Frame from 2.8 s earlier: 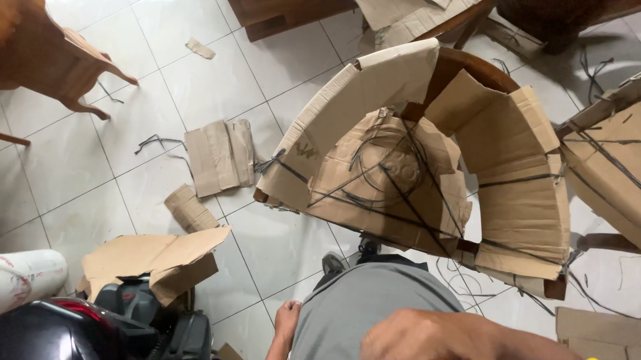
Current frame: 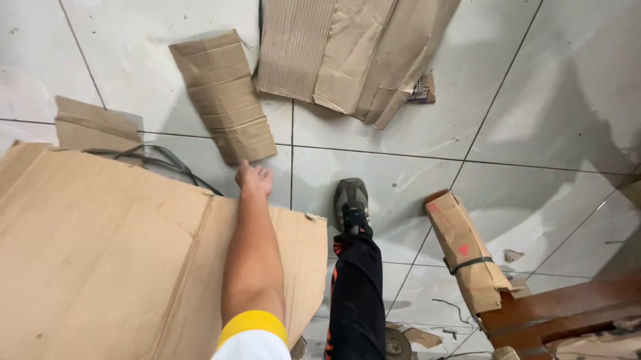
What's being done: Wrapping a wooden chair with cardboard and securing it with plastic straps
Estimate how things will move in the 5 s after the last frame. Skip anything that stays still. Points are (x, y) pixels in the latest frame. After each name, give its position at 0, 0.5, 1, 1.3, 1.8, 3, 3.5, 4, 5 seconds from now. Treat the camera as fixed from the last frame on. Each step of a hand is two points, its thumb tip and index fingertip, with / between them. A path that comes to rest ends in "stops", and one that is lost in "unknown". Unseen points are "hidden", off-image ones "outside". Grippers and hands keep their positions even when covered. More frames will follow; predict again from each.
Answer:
narrow cardboard strip with green logo: (223, 97) (228, 64) hidden hidden outside outside outside outside outside
left hand: (244, 159)/(252, 167) (228, 128)/(223, 131) unknown

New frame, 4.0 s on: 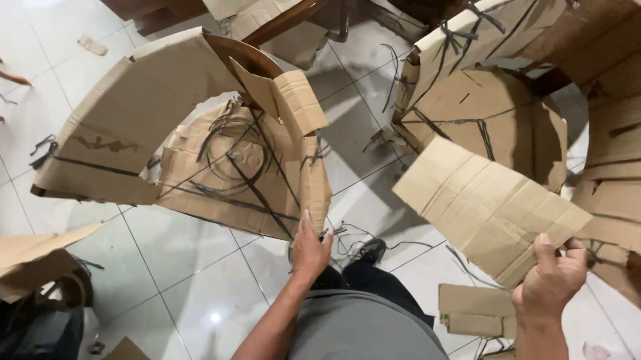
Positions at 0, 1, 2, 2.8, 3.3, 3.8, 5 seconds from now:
narrow cardboard strip with green logo: (491, 212) (311, 58) (237, 26) (238, 66) (237, 62) (222, 69) (248, 45)
left hand: (330, 232)/(305, 211) (325, 220)/(301, 207) (231, 45)/(233, 78) (266, 57)/(249, 73) (249, 83)/(252, 110) (239, 94)/(238, 104) (301, 71)/(257, 86)
right hand: (541, 238)/(557, 229) (343, 12)/outside outside (246, 71)/(249, 50) (247, 50)/(250, 33) (242, 43)/(224, 7) (315, 69)/(310, 49)

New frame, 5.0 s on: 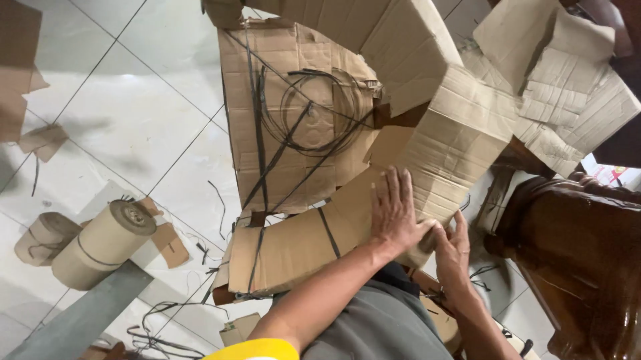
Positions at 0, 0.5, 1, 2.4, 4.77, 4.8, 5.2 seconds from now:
narrow cardboard strip with green logo: (456, 155) (458, 138) (423, 164) (262, 139) stops
wide creased cardboard sheet with torn edge: (566, 72) (566, 72) (566, 72) (566, 72) (623, 27) (622, 24) (585, 4)
left hand: (435, 224)/(406, 171) (429, 220)/(409, 171) (376, 197)/(371, 189) (368, 244)/(346, 208) unknown
right hand: (440, 222)/(460, 205) (441, 204)/(460, 192) (448, 197)/(468, 178) (428, 216)/(445, 210) (602, 92)/(600, 89) (603, 94)/(604, 90) outside

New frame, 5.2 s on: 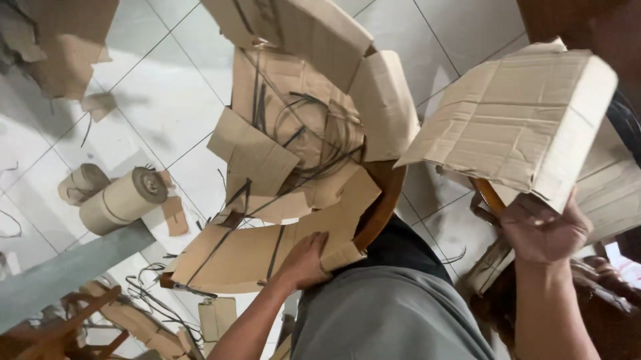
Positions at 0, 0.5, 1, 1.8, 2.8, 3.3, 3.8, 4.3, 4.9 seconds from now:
wide creased cardboard sheet with torn edge: (511, 120) (289, 205) (283, 238) (304, 202) (281, 206) (271, 252) (324, 227) (331, 215) (338, 207)
left hand: (330, 277)/(326, 232) (300, 254)/(297, 239) (347, 250)/(341, 208) (297, 191)/(315, 190) (322, 226)/(321, 215) (344, 304)/(347, 300) (369, 233)/(344, 182) (362, 193)/(360, 177) (370, 189)/(373, 178)
right hand: (557, 192)/(553, 178) (378, 251)/(384, 240) (361, 250)/(367, 249) (419, 217)/(422, 225) (350, 202)/(374, 163) (378, 214)/(383, 175) (398, 188)/(426, 169) (371, 193)/(403, 175) (365, 200)/(392, 203)

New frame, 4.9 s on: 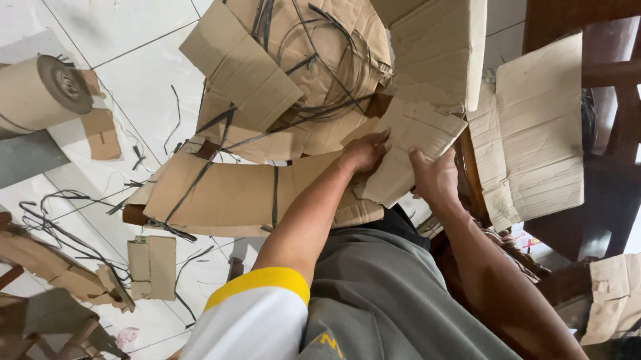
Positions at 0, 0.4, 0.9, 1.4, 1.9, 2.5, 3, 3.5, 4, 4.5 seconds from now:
wide creased cardboard sheet with torn edge: (411, 150) (413, 148) (412, 143) (410, 145) (403, 143) (397, 132) (406, 144) (402, 135) (406, 140) (411, 144)
left hand: (393, 140)/(392, 129) (394, 138)/(385, 130) (378, 112)/(359, 120) (375, 107)/(370, 134) (364, 113)/(361, 127) (349, 94)/(349, 110) (372, 108)/(363, 116) (410, 116)/(386, 114) (403, 103)/(378, 109) (405, 104)/(388, 104)
right hand: (409, 150)/(433, 158) (415, 147)/(436, 155) (416, 147)/(438, 141) (416, 146)/(444, 127) (411, 140)/(440, 118) (411, 143)/(436, 122) (412, 145)/(438, 125) (412, 142)/(432, 132) (405, 135)/(429, 128) (423, 143)/(444, 144)

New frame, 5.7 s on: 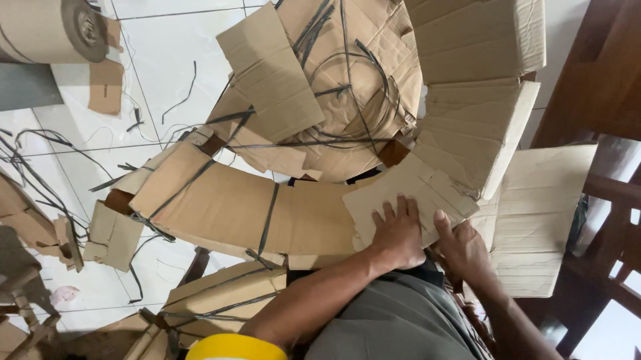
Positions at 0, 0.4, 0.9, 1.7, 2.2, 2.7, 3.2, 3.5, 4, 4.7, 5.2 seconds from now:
wide creased cardboard sheet with torn edge: (409, 200) (397, 205) (397, 210) (412, 199) (400, 206) (396, 211) (390, 203) (418, 209) stops
coil of black plastic straps: (353, 95) (353, 95) (355, 93) (372, 113) (356, 119) (360, 111) (357, 108) (352, 118) (350, 159) (358, 198) (365, 200)
left hand: (411, 253)/(410, 199) (420, 252)/(414, 195) (424, 241)/(411, 195) (414, 249)/(415, 201) (420, 252)/(415, 199) (426, 247)/(414, 208) (433, 236)/(410, 199) (389, 194)/(377, 182) (353, 138)/(363, 118) (369, 201)/(366, 192) (364, 231)/(362, 216)
right hand: (428, 229)/(443, 239) (382, 131)/(375, 125) (375, 118)/(375, 121) (438, 67)/(434, 66) (391, 125)/(384, 121) (363, 153)/(365, 149) (352, 129)/(360, 138) (367, 111)/(367, 107) (380, 212)/(374, 205) (361, 234)/(356, 210) (380, 219)/(370, 212)

